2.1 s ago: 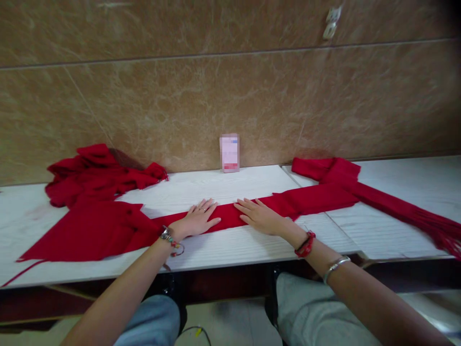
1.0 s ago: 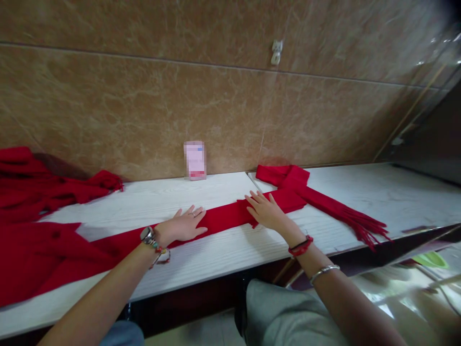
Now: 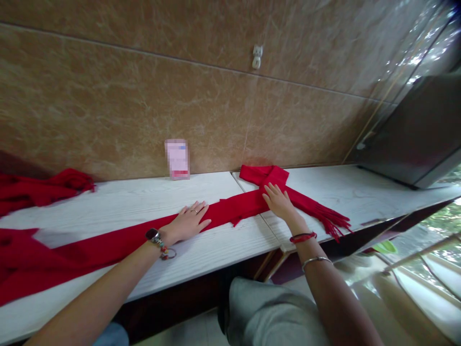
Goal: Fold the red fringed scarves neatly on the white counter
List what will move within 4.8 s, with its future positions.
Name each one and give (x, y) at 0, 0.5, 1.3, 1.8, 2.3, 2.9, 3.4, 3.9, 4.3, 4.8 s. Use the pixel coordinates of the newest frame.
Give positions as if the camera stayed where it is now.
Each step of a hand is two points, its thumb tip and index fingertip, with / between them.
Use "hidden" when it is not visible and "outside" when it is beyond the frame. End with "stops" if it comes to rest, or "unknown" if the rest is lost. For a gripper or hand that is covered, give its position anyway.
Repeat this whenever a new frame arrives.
left hand: (210, 221)/(208, 206) (193, 228)/(195, 212) (147, 242)/(150, 222) (141, 247)/(145, 227) (137, 245)/(146, 227) (139, 253)/(148, 231) (133, 259)/(144, 248) (124, 260)/(140, 255) (125, 262)/(145, 251) (134, 263)/(154, 247)
right hand: (262, 195)/(261, 187) (216, 222)/(212, 210) (173, 236)/(169, 223) (154, 246)/(147, 234) (156, 250)/(148, 241) (161, 242)/(158, 243) (171, 244)/(162, 242) unknown

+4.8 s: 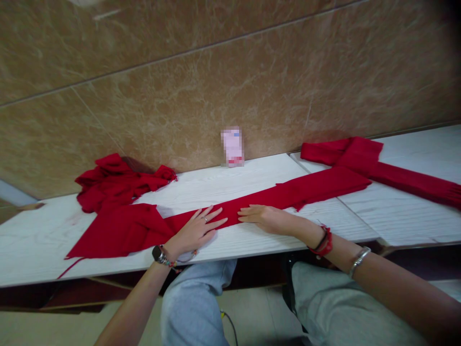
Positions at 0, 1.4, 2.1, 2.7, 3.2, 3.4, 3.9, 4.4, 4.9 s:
red fringed scarf: (230, 211) (230, 211) (230, 211) (230, 211) (226, 214) (227, 213) (229, 211) (228, 210) (235, 191)
left hand: (215, 231)/(227, 221) (248, 211)/(252, 198) (248, 210)/(250, 197) (244, 205)/(245, 194) (229, 204)/(227, 205) (234, 203)/(232, 203) (235, 202)/(235, 203) (236, 202)/(233, 203) (242, 179)/(242, 181)
right hand: (253, 220)/(236, 222) (282, 198)/(276, 188) (288, 193)/(281, 185) (296, 182)/(291, 173) (245, 221)/(239, 222) (245, 220)/(239, 221) (250, 216)/(240, 214) (241, 216)/(240, 217) (252, 196)/(242, 191)

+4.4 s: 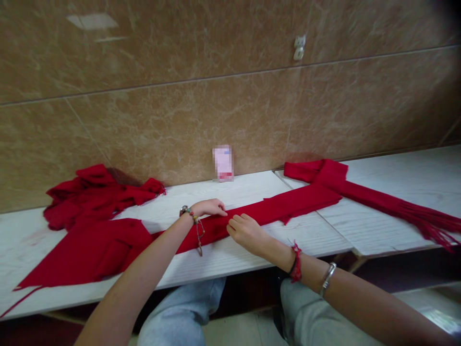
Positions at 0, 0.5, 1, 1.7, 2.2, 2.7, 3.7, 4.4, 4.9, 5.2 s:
red fringed scarf: (218, 225) (226, 205) (280, 179) (289, 198) (277, 201) (279, 197) (271, 199) (278, 194) (276, 195) (283, 195)
left hand: (226, 217)/(224, 218) (233, 193)/(233, 196) (295, 152)/(294, 156) (283, 208)/(290, 199) (268, 210)/(273, 203) (265, 203)/(277, 196) (278, 209)/(293, 201) (288, 203)/(301, 197) (280, 206)/(295, 198) (278, 203)/(289, 195)
right hand: (232, 230)/(230, 232) (242, 210)/(233, 205) (321, 160)/(301, 157) (324, 190)/(312, 190) (321, 194)/(309, 190) (330, 193)/(312, 186) (337, 194)/(320, 186) (340, 192)/(324, 184) (340, 194)/(325, 190) (342, 193)/(326, 184)

